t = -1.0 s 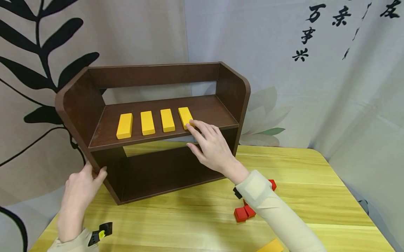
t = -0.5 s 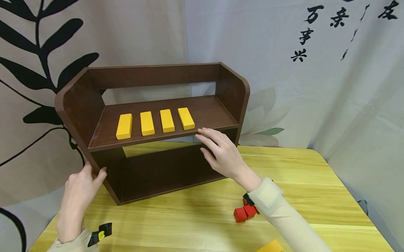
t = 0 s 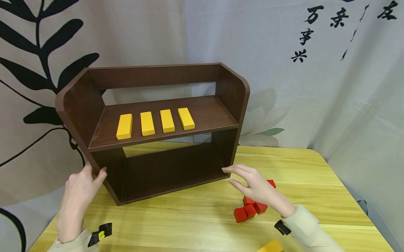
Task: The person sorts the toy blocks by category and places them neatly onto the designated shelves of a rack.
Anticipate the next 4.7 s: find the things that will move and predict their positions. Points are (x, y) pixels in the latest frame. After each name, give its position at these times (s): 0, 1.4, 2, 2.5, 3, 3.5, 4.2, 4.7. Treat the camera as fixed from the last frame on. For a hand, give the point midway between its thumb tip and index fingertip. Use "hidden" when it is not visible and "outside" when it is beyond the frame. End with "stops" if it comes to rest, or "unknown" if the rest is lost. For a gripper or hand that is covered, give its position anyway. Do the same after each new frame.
yellow rectangular block: (271, 247) (267, 249) (257, 231) (256, 230) (250, 220) (245, 201) (233, 169) (225, 146)
right hand: (222, 177) (258, 244) (254, 230) (254, 231) (248, 220) (242, 202) (232, 170) (225, 148)

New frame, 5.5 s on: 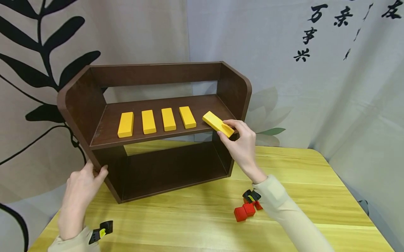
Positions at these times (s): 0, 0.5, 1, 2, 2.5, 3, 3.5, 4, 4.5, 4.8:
yellow rectangular block: (218, 124) (212, 124) (209, 120) (205, 114) stops
red cube: (240, 214) (240, 214) (240, 214) (240, 214) (240, 214) (240, 214) (241, 215) (239, 211) (235, 209) (229, 204)
right hand: (217, 127) (216, 131) (210, 132) (202, 131) (217, 154) (230, 190) (235, 213) (234, 212) (230, 210) (223, 205)

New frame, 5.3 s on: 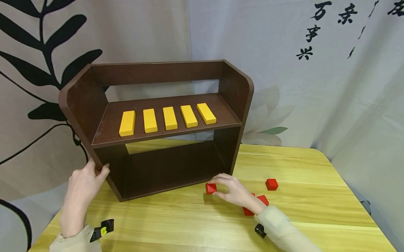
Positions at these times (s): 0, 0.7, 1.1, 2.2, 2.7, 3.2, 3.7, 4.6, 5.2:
red cube: (211, 188) (184, 181) (172, 182) (158, 185) (152, 183) (145, 182) (142, 182) stops
right hand: (206, 189) (179, 181) (167, 181) (156, 193) (148, 198) (140, 198) (135, 199) (149, 195) (196, 192)

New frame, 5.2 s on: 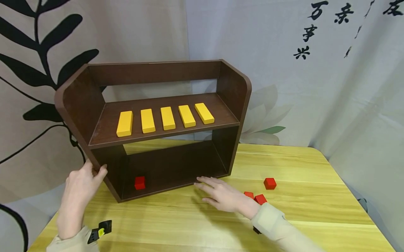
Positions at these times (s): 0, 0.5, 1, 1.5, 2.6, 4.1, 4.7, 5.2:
red cube: (248, 208) (248, 208) (248, 208) (243, 206) (218, 186) (173, 184) (165, 185) (162, 186)
right hand: (195, 192) (228, 200) (239, 208) (237, 208) (211, 187) (166, 185) (157, 186) (157, 187)

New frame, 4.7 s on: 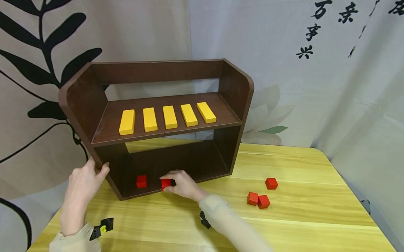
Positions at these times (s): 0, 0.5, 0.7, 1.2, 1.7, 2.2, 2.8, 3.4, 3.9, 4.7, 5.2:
red cube: (166, 183) (164, 184) (163, 184) (160, 181) (160, 179) stops
red cube: (252, 199) (252, 199) (252, 199) (252, 199) (252, 199) (252, 199) (252, 199) (252, 199) (252, 198) (245, 193) (234, 186)
right hand: (158, 184) (158, 186) (161, 190) (160, 192) (161, 189) (163, 189) (198, 186) (233, 193) (245, 196) (239, 193) (228, 186)

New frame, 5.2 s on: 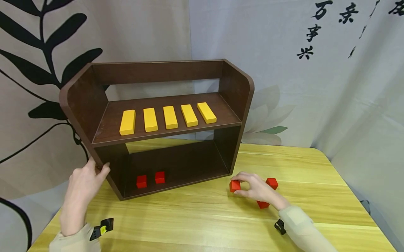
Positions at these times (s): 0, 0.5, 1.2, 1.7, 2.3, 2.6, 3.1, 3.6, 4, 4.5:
red cube: (235, 186) (221, 177) (200, 173) (186, 176) (179, 177) (177, 178) (176, 179) (174, 176) stops
right hand: (229, 186) (215, 178) (195, 174) (180, 176) (172, 177) (171, 177) (175, 185) (173, 190) (173, 190) (185, 188)

